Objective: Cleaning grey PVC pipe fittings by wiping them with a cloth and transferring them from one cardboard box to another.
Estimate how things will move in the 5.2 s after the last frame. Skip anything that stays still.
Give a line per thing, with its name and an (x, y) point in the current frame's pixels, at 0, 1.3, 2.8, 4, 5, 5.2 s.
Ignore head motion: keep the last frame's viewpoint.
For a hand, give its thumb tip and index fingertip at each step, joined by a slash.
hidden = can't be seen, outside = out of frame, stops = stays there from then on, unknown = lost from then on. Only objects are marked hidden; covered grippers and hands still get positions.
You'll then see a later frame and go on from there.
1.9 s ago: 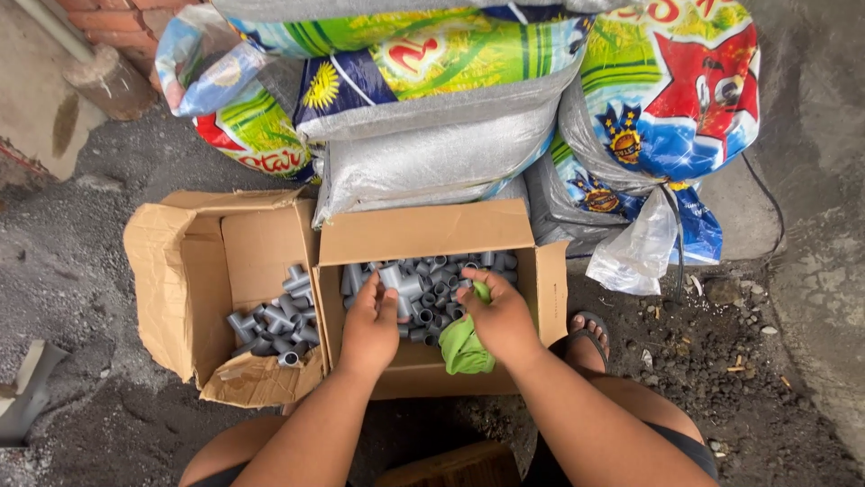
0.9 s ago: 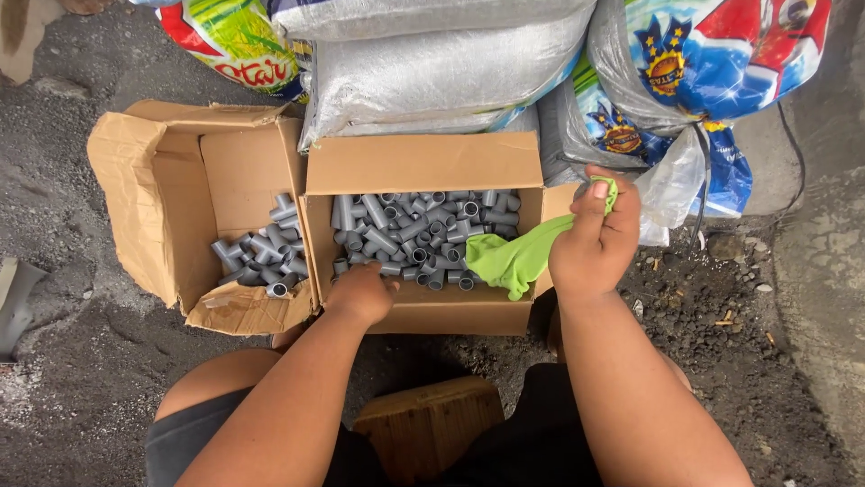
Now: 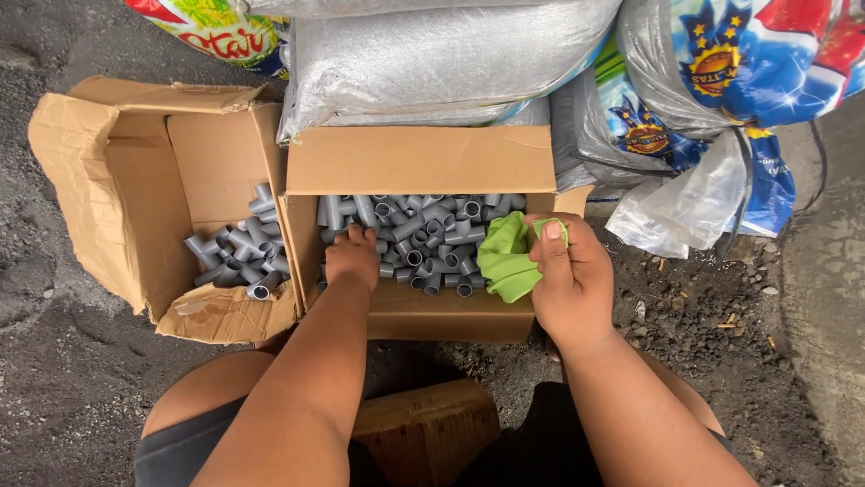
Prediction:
green cloth: (511, 256) (480, 255) (491, 257) (476, 223) stops
grey PVC tee fitting: hidden (327, 247) (396, 251) (419, 218) (419, 236) (423, 232)
left hand: (365, 265)/(365, 239) (334, 239)/(317, 232) (397, 266)/(388, 245) (420, 240)/(414, 200) (413, 239)/(420, 220) (407, 237)/(413, 229)
right hand: (560, 218)/(526, 233) (564, 189)/(531, 214) (442, 258)/(441, 247) (466, 212)/(465, 204) (440, 233)/(433, 221) (449, 229)/(444, 220)

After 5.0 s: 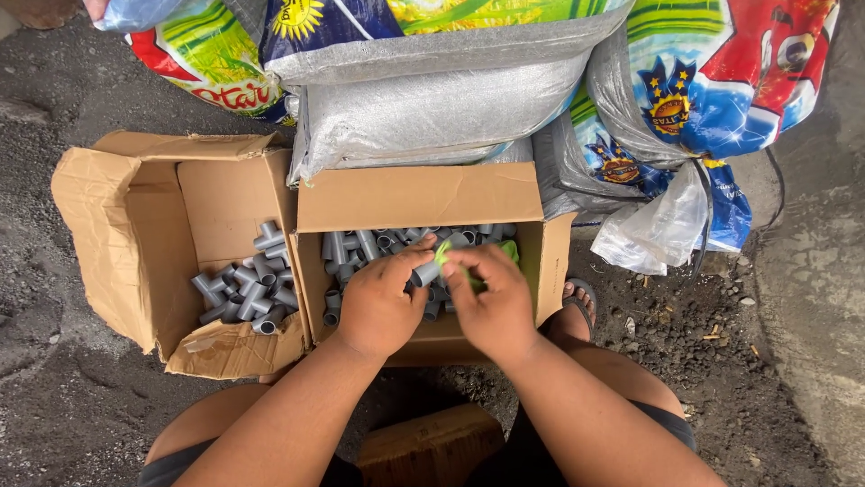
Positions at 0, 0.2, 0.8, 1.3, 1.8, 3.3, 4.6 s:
green cloth: (489, 261) (486, 260) (473, 263) (467, 272) (489, 259) (491, 276) (495, 281)
grey PVC tee fitting: (431, 269) (434, 265) (433, 260) (432, 261) (431, 264) (415, 249) (426, 254)
left hand: (424, 272)/(431, 255) (419, 271)/(426, 264) (420, 268)/(422, 271) (427, 270)/(426, 277) (427, 271)/(426, 278) (423, 253)/(410, 278) (421, 264)/(427, 276)
right hand: (451, 266)/(445, 256) (459, 262)/(454, 255) (465, 253)/(460, 243) (455, 264)/(445, 262) (457, 256)/(450, 250) (419, 300)/(433, 242) (436, 311)/(445, 243)

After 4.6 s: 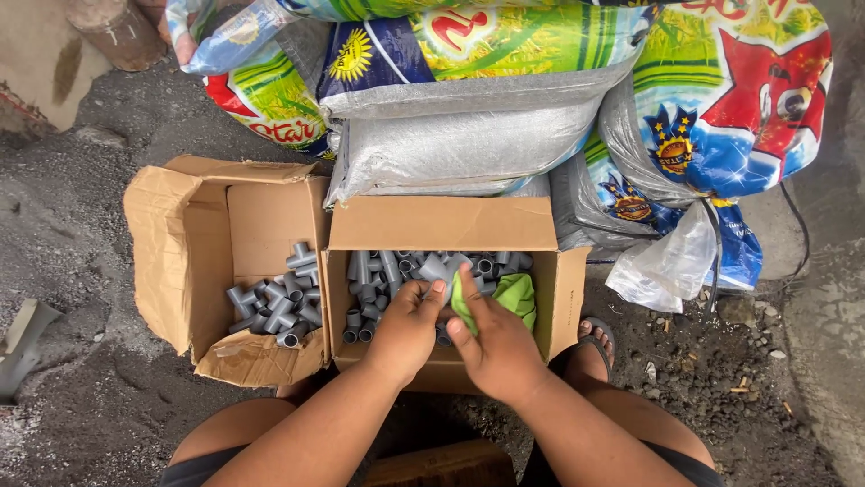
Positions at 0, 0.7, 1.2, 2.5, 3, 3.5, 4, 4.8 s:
green cloth: (508, 300) (497, 314) (497, 323) (510, 322) (504, 313) (495, 324) (497, 323) (503, 321)
grey PVC tee fitting: (445, 273) (428, 295) (440, 300) (465, 339) (444, 336) (435, 333) (431, 350) (428, 349)
left hand: (440, 282)/(445, 295) (438, 303)/(439, 309) (412, 290)/(432, 295) (474, 361)/(467, 323) (435, 297)/(424, 339) (427, 292)/(407, 342) (437, 307)/(417, 347) (430, 306)/(421, 349)
right hand: (452, 325)/(463, 265) (437, 344)/(454, 277) (422, 381)/(425, 311) (476, 294)/(482, 348) (457, 329)/(456, 291) (421, 373)/(429, 328) (430, 364)/(426, 346) (431, 361)/(430, 349)

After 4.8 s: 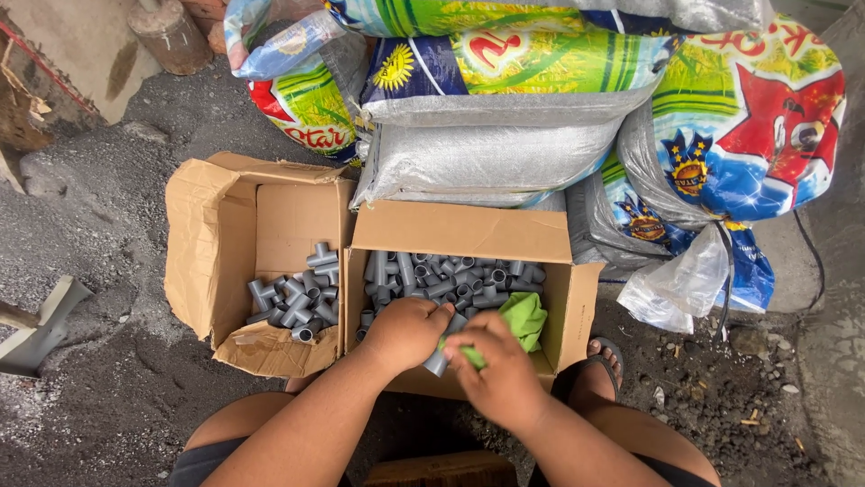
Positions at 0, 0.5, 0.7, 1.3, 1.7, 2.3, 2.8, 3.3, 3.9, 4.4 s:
grey PVC tee fitting: (445, 345) (443, 338) (442, 338) (436, 344) (433, 343) (431, 332) (441, 314) (444, 328) (448, 299) (436, 297)
left hand: (449, 304)/(437, 344) (441, 295)/(427, 331) (443, 298)/(421, 332) (440, 302)/(423, 339) (435, 306)/(417, 340) (425, 296)/(404, 325) (443, 289)/(436, 314) (442, 293)/(444, 330) (447, 308)/(436, 291) (444, 293)/(442, 301)
right hand: (448, 356)/(447, 344) (460, 327)/(462, 311) (443, 355)/(441, 338) (446, 338)/(446, 327) (434, 351)/(436, 343) (439, 345)/(439, 335) (437, 344)/(439, 335) (447, 331)/(448, 317) (454, 326)/(456, 310) (445, 342)/(445, 327)

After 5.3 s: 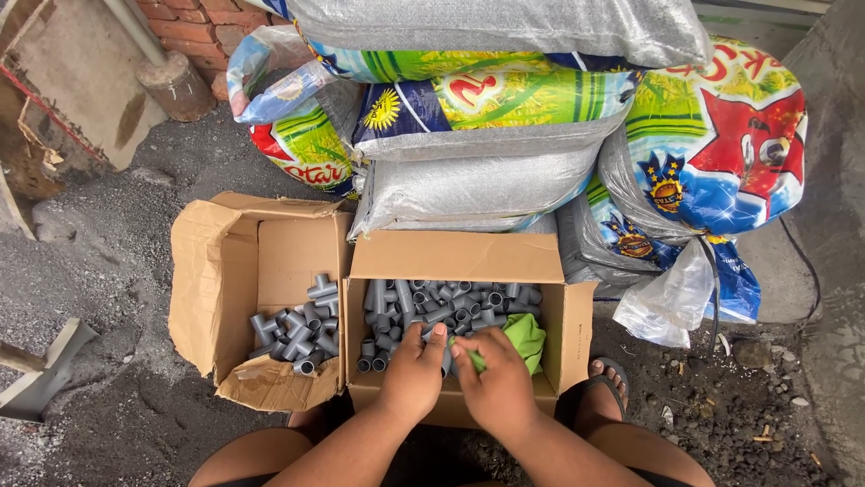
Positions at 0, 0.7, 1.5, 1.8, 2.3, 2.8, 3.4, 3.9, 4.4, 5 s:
grey PVC tee fitting: (438, 340) (449, 341) (457, 342) (457, 344) (457, 343) (451, 343) (459, 346) (442, 341) stops
left hand: (438, 325)/(440, 338) (453, 337)/(446, 330) (464, 347)/(447, 335) (464, 350)/(446, 337) (465, 349)/(446, 339) (464, 348)/(454, 333) (467, 354)/(461, 339) (454, 334)/(438, 344) (474, 350)/(436, 356) (462, 341)/(454, 351)
right hand: (456, 351)/(457, 344) (472, 340)/(472, 333) (485, 332)/(484, 330) (480, 336)/(476, 333) (482, 332)/(481, 329) (475, 338)/(470, 338) (485, 328)/(479, 333) (454, 369)/(456, 379) (468, 351)/(463, 341) (466, 360)/(468, 329)

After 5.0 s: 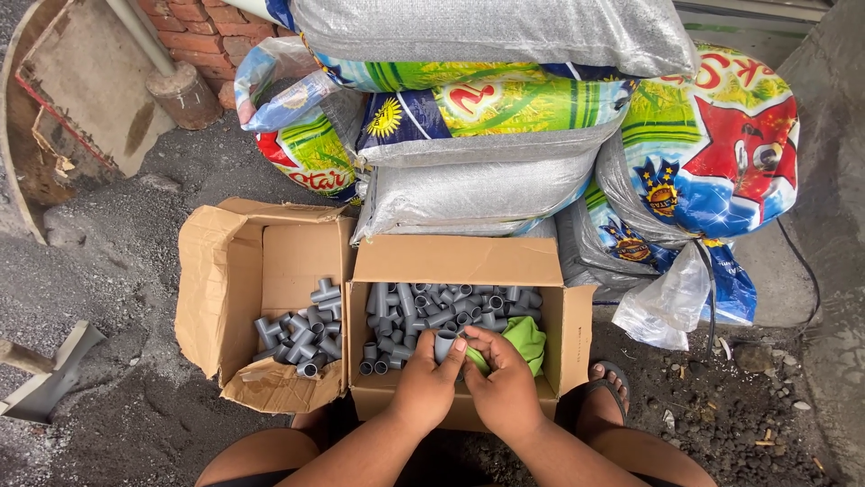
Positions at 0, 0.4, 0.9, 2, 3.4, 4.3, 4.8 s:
grey PVC tee fitting: (445, 346) (433, 338) (427, 340) (426, 344) (434, 348) (428, 352) (438, 358)
left hand: (461, 341)/(453, 350) (443, 327)/(447, 331) (436, 330)/(442, 338) (437, 332)/(439, 345) (444, 342)/(444, 354) (426, 343)/(437, 355) (428, 356)/(447, 328)
right hand: (465, 360)/(466, 329) (457, 353)/(458, 330) (450, 363)/(446, 345) (448, 376)/(432, 358) (456, 356)/(450, 344) (440, 381)/(433, 370) (452, 375)/(445, 355)

